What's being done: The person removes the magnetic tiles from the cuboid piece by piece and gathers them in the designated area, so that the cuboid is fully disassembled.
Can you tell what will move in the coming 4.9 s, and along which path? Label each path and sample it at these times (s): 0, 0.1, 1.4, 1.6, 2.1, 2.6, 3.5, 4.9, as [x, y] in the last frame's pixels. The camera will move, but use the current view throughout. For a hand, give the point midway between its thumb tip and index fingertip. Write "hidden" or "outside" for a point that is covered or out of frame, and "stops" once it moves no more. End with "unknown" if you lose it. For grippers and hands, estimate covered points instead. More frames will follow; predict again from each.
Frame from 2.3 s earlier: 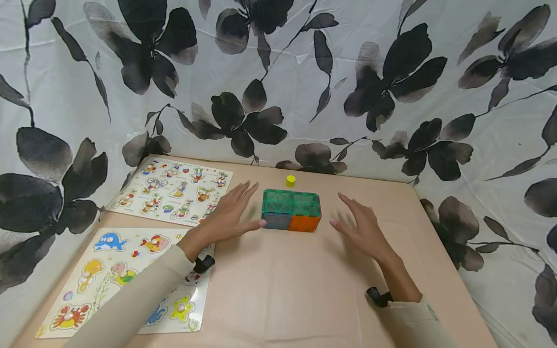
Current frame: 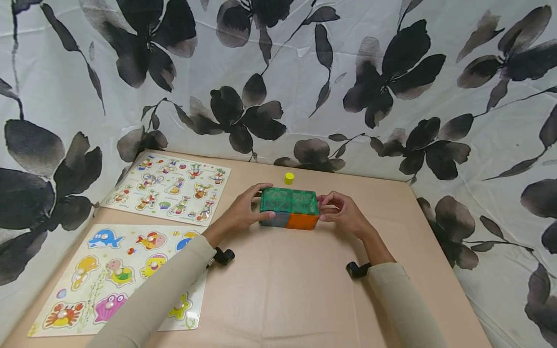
pink square magnetic tile: [319, 206] [319, 206] [334, 192] [330, 191] stops
green square magnetic tile: [304, 201] [304, 201] [304, 201] [304, 201] [304, 201] [304, 201] [304, 198] [360, 187]
right hand: [320, 212] [321, 212] [342, 188] [338, 186] [336, 187] [330, 190] [311, 199] [371, 189]

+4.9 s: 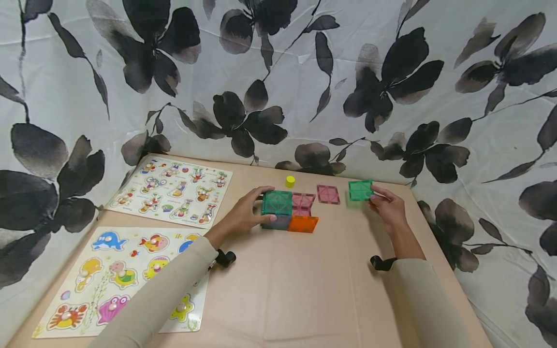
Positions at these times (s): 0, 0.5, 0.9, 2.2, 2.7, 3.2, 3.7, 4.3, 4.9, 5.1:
orange square magnetic tile: [303, 224] [303, 224] [303, 224] [300, 230] [309, 237] [341, 225] [371, 211] [385, 204] [389, 206] [389, 206]
right hand: [371, 192] [369, 197] [360, 196] [306, 235] [318, 240] [352, 226] [384, 211] [398, 204] [404, 205] [395, 201]

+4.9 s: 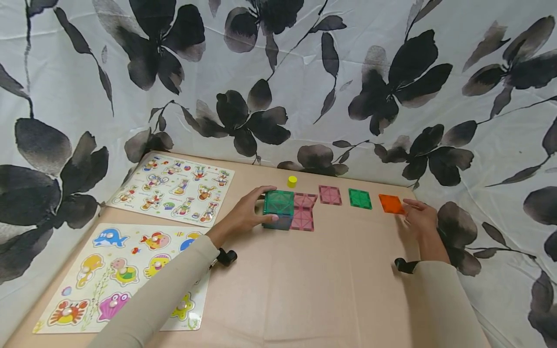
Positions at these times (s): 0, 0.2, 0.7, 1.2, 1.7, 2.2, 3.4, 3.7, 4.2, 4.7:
pink square magnetic tile: [305, 200] [305, 200] [305, 200] [303, 201] [304, 199] [323, 195] [339, 221] stops
right hand: [404, 203] [397, 199] [342, 198] [304, 202] [310, 199] [330, 197] [345, 218] [315, 216] [300, 221] [310, 226]

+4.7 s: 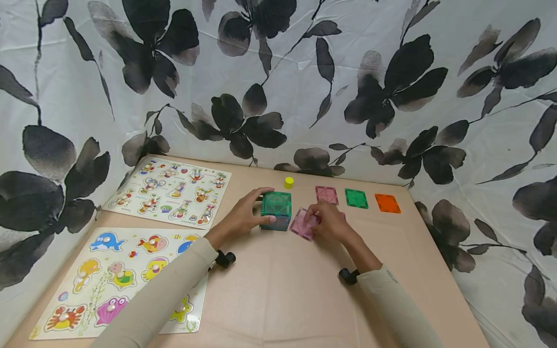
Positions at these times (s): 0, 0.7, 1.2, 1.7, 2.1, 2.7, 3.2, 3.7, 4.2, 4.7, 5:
pink square magnetic tile: [304, 224] [327, 224] [360, 217] [366, 223] stops
green square magnetic tile: [277, 203] [277, 203] [277, 203] [277, 203] [277, 203] [277, 203] [276, 204] [275, 201] [285, 196] [322, 194] [350, 198]
right hand: [307, 227] [336, 223] [370, 218] [378, 222] [371, 219] [309, 212] [284, 211] [283, 204] [296, 199] [332, 199] [361, 202]

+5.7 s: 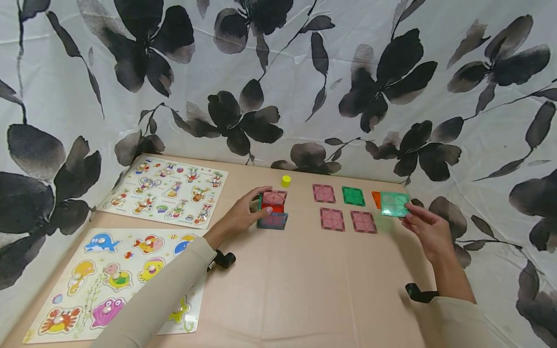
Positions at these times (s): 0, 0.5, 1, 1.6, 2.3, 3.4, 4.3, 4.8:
green square magnetic tile: [394, 204] [398, 215] [395, 224] stops
blue square magnetic tile: [272, 221] [272, 221] [272, 221] [272, 221] [273, 220] [299, 238] [324, 248] [321, 249]
right hand: [407, 210] [410, 219] [408, 226] [356, 209] [284, 222] [310, 242] [336, 259] [310, 226]

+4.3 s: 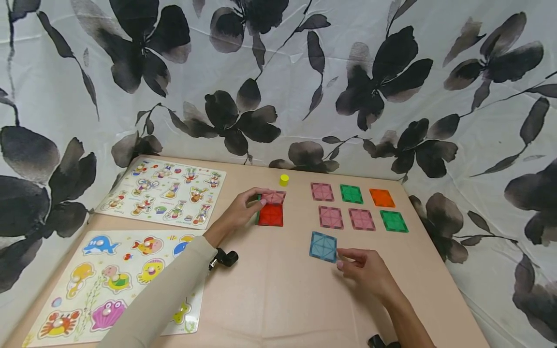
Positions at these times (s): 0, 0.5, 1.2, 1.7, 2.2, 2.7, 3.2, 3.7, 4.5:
pink square magnetic tile: [274, 197] [274, 197] [272, 197] [277, 193] [306, 195] [346, 223] [364, 247] [364, 251] [365, 251]
left hand: [266, 197] [266, 199] [266, 199] [265, 199] [267, 199] [266, 199] [266, 199] [265, 198] [256, 206]
right hand: [336, 257] [309, 224] [274, 196] [285, 190] [314, 195] [357, 223] [376, 249] [376, 254] [279, 216]

